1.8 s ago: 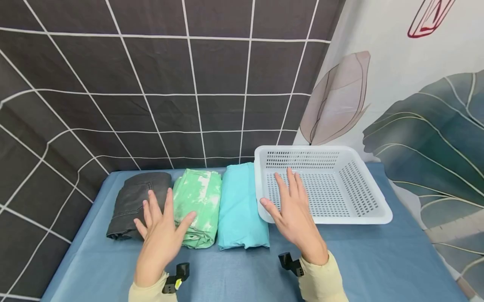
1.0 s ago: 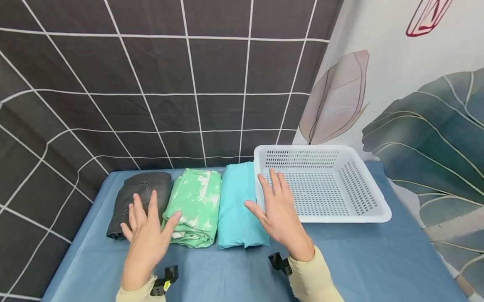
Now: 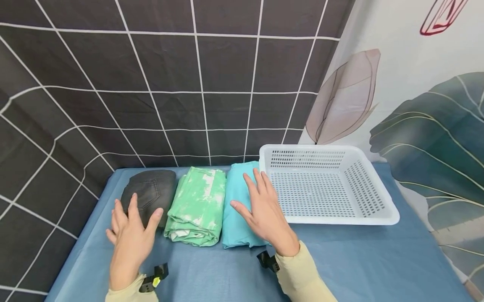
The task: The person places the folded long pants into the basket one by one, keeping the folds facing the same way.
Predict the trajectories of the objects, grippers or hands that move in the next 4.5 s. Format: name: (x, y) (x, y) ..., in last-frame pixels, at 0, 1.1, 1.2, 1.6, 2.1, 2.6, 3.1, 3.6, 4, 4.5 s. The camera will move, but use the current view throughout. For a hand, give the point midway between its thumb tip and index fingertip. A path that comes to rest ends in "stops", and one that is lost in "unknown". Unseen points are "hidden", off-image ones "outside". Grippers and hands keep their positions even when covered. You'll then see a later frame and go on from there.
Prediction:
right hand: (241, 189) (218, 184) (217, 183) (211, 182) (205, 178) (195, 176) (187, 174) (180, 172) (174, 169) (166, 164)

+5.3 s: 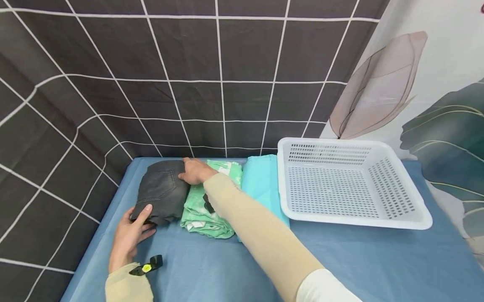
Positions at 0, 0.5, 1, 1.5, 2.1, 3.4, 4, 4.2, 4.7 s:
folded dark gray jeans: (163, 191) (163, 191) (163, 191) (163, 192) (163, 191) (150, 186) (145, 181) (148, 179) (157, 181)
left hand: (143, 206) (143, 206) (144, 206) (145, 206) (144, 206) (129, 206) (121, 203) (122, 203) (127, 201)
right hand: (182, 165) (185, 165) (186, 166) (185, 168) (186, 168) (174, 159) (171, 159) (172, 159) (186, 161)

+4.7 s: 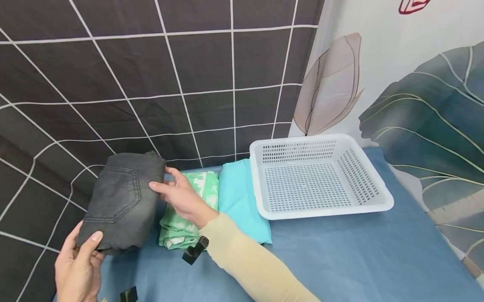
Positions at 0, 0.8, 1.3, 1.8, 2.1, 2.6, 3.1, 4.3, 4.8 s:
folded dark gray jeans: (125, 200) (148, 199) (167, 196) (182, 193) (189, 192) (201, 189) (209, 184) (237, 174) (242, 172)
left hand: (95, 226) (114, 218) (133, 212) (148, 209) (155, 207) (167, 207) (176, 207) (209, 196) (216, 195)
right hand: (154, 177) (182, 181) (197, 184) (211, 184) (215, 183) (228, 180) (237, 176) (268, 164) (273, 162)

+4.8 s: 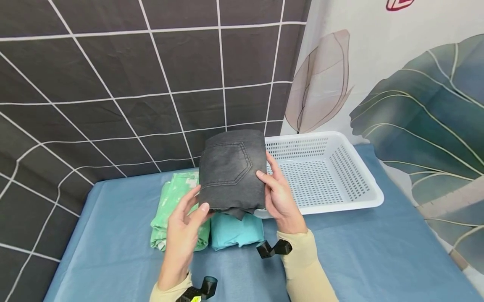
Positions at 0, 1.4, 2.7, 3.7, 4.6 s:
folded dark gray jeans: (233, 172) (260, 168) (276, 167) (277, 169) (277, 171)
left hand: (206, 195) (239, 193) (256, 191) (266, 198) (268, 199)
right hand: (264, 161) (287, 160) (303, 158) (302, 159) (299, 160)

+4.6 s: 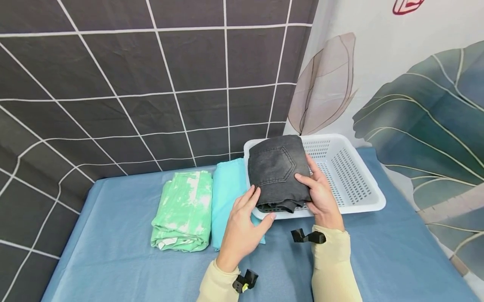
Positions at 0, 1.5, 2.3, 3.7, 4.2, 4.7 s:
left hand: (270, 200) (277, 204) (280, 209) (283, 209) (280, 208) (268, 201)
right hand: (302, 162) (307, 165) (300, 167) (297, 172) (300, 180) (296, 185)

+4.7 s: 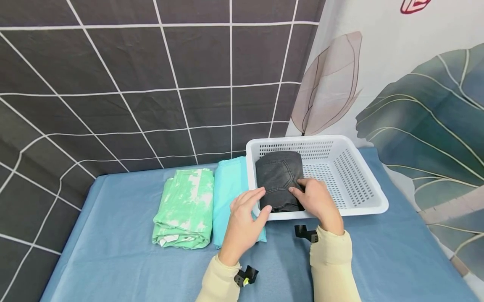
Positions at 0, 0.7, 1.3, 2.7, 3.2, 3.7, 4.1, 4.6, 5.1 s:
left hand: (271, 199) (260, 194) (247, 190) (198, 191) (184, 193) (173, 200) (169, 205) (158, 211) (159, 215)
right hand: (298, 184) (297, 190) (301, 176) (288, 168) (271, 169) (257, 173) (250, 177) (242, 180) (237, 183)

